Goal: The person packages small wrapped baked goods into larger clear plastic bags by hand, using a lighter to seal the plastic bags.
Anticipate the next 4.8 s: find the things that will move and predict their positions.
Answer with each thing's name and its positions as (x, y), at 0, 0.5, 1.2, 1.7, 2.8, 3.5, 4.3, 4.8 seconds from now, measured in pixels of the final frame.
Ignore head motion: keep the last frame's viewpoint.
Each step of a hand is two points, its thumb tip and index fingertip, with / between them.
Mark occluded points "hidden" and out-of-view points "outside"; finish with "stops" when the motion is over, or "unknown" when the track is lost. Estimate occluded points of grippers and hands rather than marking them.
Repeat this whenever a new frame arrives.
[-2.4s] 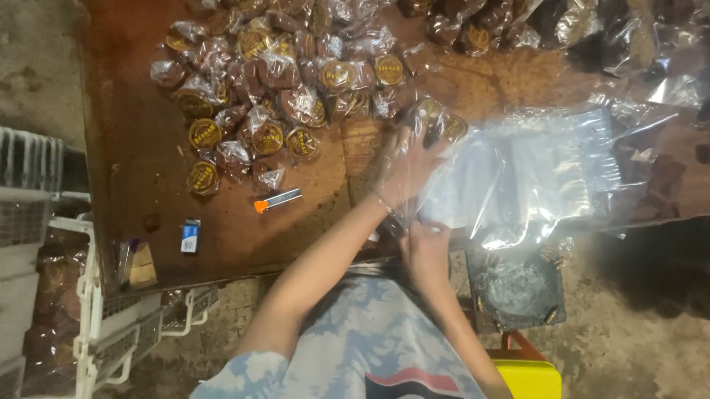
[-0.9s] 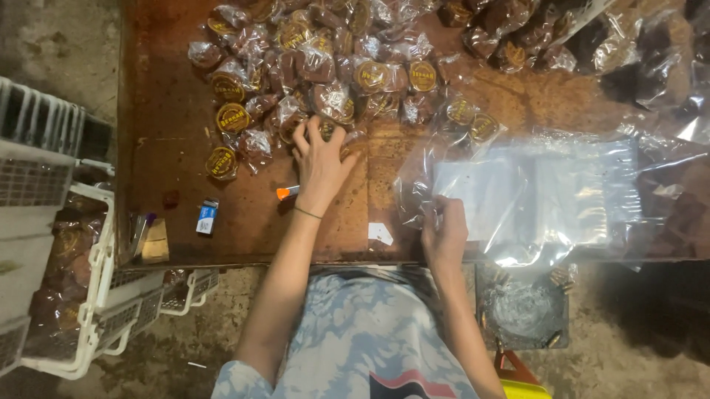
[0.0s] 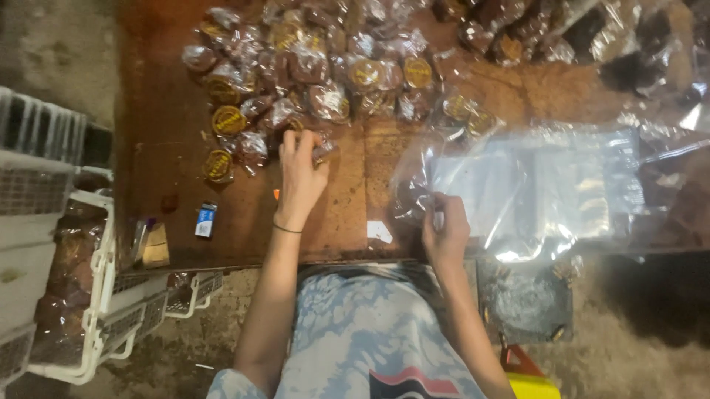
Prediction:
clear plastic bag: (438, 164) (439, 154) (419, 167) (420, 170) (417, 175) stops
wrapped round brown cake: (315, 149) (385, 212) (423, 147) (422, 156) hidden hidden hidden (432, 153)
wrapped round brown cake: (288, 117) (288, 117) (288, 117) (288, 117) (288, 117) (288, 117) (320, 138) (327, 146)
left hand: (325, 165)/(317, 147) (394, 219)/(399, 192) (449, 151)/(423, 141) (426, 176)/(408, 147) (398, 196)/(404, 178) (280, 152)/(260, 136) (325, 154)/(326, 126) (340, 164)/(346, 145)
right hand: (433, 206)/(433, 196) (419, 184)/(421, 182) (385, 218)/(388, 230) (430, 132)/(438, 108) (418, 143)/(423, 112) (418, 144)/(424, 113) (420, 143)/(425, 114) (384, 224)/(405, 200)

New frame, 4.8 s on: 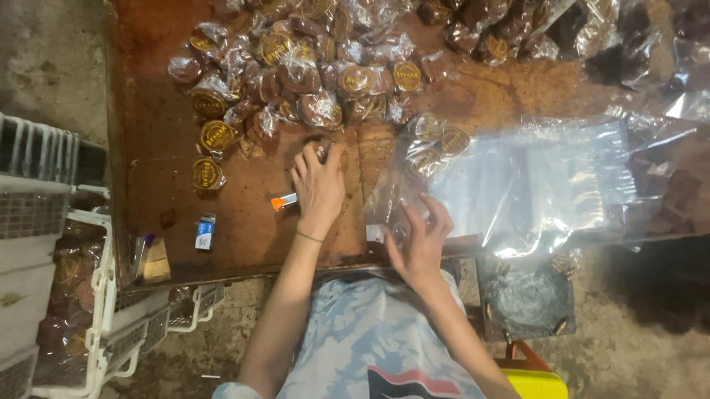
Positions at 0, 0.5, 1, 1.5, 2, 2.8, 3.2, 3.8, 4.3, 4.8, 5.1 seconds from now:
clear plastic bag: (410, 177) (415, 181) (423, 170) (426, 171) (423, 166) (425, 163) (427, 160) (424, 168) (424, 167) (422, 158) (422, 155)
wrapped round brown cake: (323, 153) (377, 237) (422, 198) (427, 186) hidden hidden hidden (428, 180) (428, 180) hidden hidden
wrapped round brown cake: (300, 75) (300, 75) (300, 75) (300, 75) (300, 75) (300, 75) (306, 92) (361, 211) (391, 208) hidden hidden
left hand: (337, 170)/(341, 151) (379, 240)/(390, 223) (422, 198)/(403, 188) (431, 193)/(414, 197) (418, 184)/(411, 192) (324, 133)/(332, 114) (310, 98)/(309, 90) (368, 227)/(357, 189) (402, 225)/(405, 201) (376, 194)/(372, 195) (377, 207)/(372, 215)
right hand: (383, 228)/(402, 202) (395, 220)/(394, 218) (411, 223)/(410, 226) (414, 235)/(407, 242) (414, 183)/(428, 191) (398, 158)/(409, 127) (403, 155)/(408, 125) (385, 235)/(406, 192) (407, 221)/(404, 215) (382, 199)/(373, 174) (393, 178)/(382, 159)

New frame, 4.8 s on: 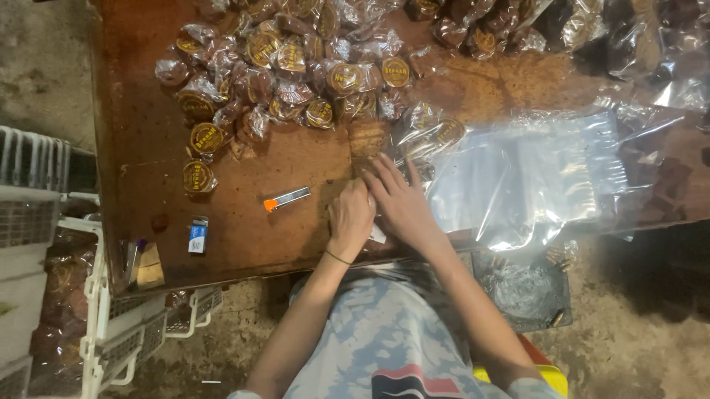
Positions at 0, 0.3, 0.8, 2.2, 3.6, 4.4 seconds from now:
clear plastic bag: (413, 155) (413, 152) (416, 153) (411, 196) (410, 203) (400, 204)
left hand: (368, 192)/(365, 194) (370, 205)/(365, 214) (378, 206)/(369, 221) (402, 211)/(390, 178) (407, 204)/(399, 190) (405, 198)/(406, 197)
right hand: (374, 198)/(364, 173) (384, 176)/(372, 157) (393, 170)/(381, 154) (454, 173)/(429, 172) (409, 182)/(408, 177) (400, 199)/(403, 199)

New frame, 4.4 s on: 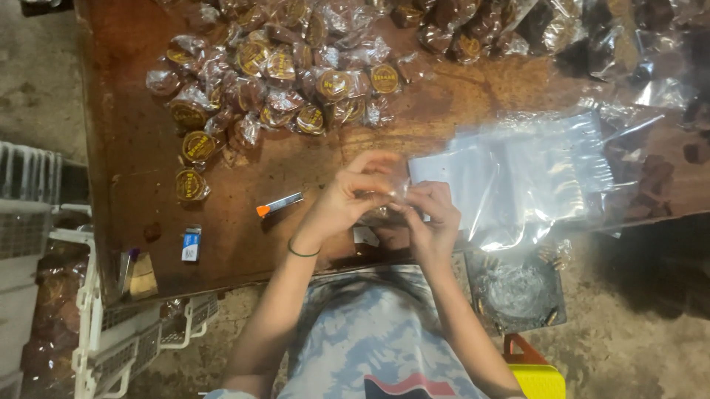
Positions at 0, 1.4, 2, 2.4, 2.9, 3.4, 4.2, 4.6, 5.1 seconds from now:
clear plastic bag: (390, 205) (396, 214) (390, 212) (389, 215) (380, 196) (360, 204) stops
metal stapler with orange tip: (280, 204) (280, 204) (280, 204) (280, 204) (284, 202) (307, 173) (329, 186) (330, 182) (333, 199)
left hand: (395, 199)/(396, 198) (396, 188)/(390, 183) (395, 204)/(398, 195) (393, 200)/(380, 199) (308, 211)/(282, 196) (314, 145)/(299, 161) (325, 162)/(325, 173) (313, 170)/(321, 169) (327, 187)/(339, 195)
right hand: (390, 201)/(393, 200) (403, 198)/(410, 207) (410, 189)/(410, 212) (390, 213)/(401, 204) (395, 184)/(397, 187) (366, 200)/(369, 202) (355, 206)/(363, 207) (361, 203)/(366, 206) (354, 206)/(363, 208)

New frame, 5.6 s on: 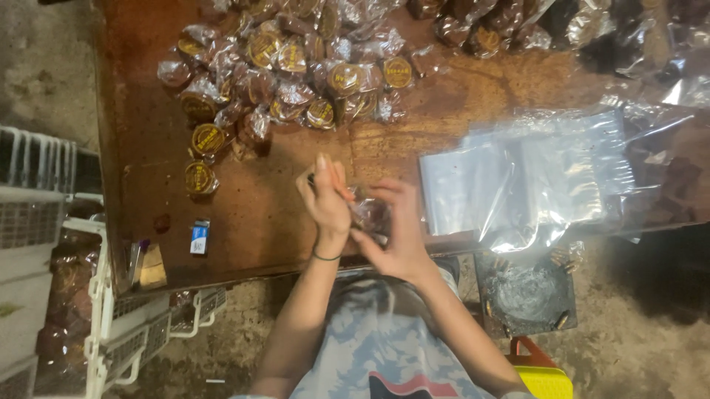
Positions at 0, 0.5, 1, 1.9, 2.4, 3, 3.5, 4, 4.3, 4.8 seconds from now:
clear plastic bag: (373, 216) (514, 116) hidden hidden hidden hidden hidden hidden hidden hidden
metal stapler with orange tip: (330, 186) (295, 207) (321, 214) (297, 195) (294, 211) stops
clear plastic bag: hidden hidden hidden hidden hidden hidden hidden hidden (575, 162) (592, 171)
left hand: (316, 156)/(341, 194) (263, 178)/(285, 194) (307, 185)/(322, 208) (311, 177)/(300, 180) (364, 194)/(356, 203) (371, 195)/(367, 201) (390, 197)/(387, 198) (378, 186)/(377, 198) (365, 188)/(363, 201) (359, 190)/(356, 204)
right hand: (350, 233)/(368, 191) (571, 100)/(564, 101) (466, 167)/(478, 161) (436, 203)/(457, 205) (556, 211)/(605, 230) (476, 192)/(493, 191) (434, 197)/(436, 194) (574, 148)/(604, 153) (578, 180)/(601, 194) (641, 180)/(644, 184)

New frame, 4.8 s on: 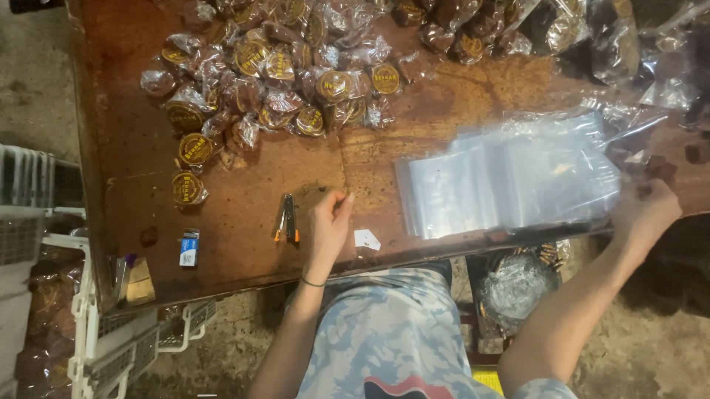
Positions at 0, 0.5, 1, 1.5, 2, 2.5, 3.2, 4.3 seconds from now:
clear plastic bag: (577, 172) (659, 109) (412, 158) (415, 168) (425, 176) (407, 173) (411, 169) (435, 184)
left hand: (353, 197)/(350, 211) (364, 194)/(363, 204) (368, 192)/(369, 196) (384, 197)/(373, 203) (388, 209)/(377, 208) (389, 217)/(373, 213) (380, 205)/(376, 218) (337, 120)/(338, 105)
right hand: (624, 179)/(627, 184) (634, 180)/(646, 175) (374, 217)/(400, 187) (379, 221)/(392, 220) (379, 218)/(396, 214) (379, 221)/(390, 210) (376, 217)/(384, 212) (423, 189)/(420, 182)

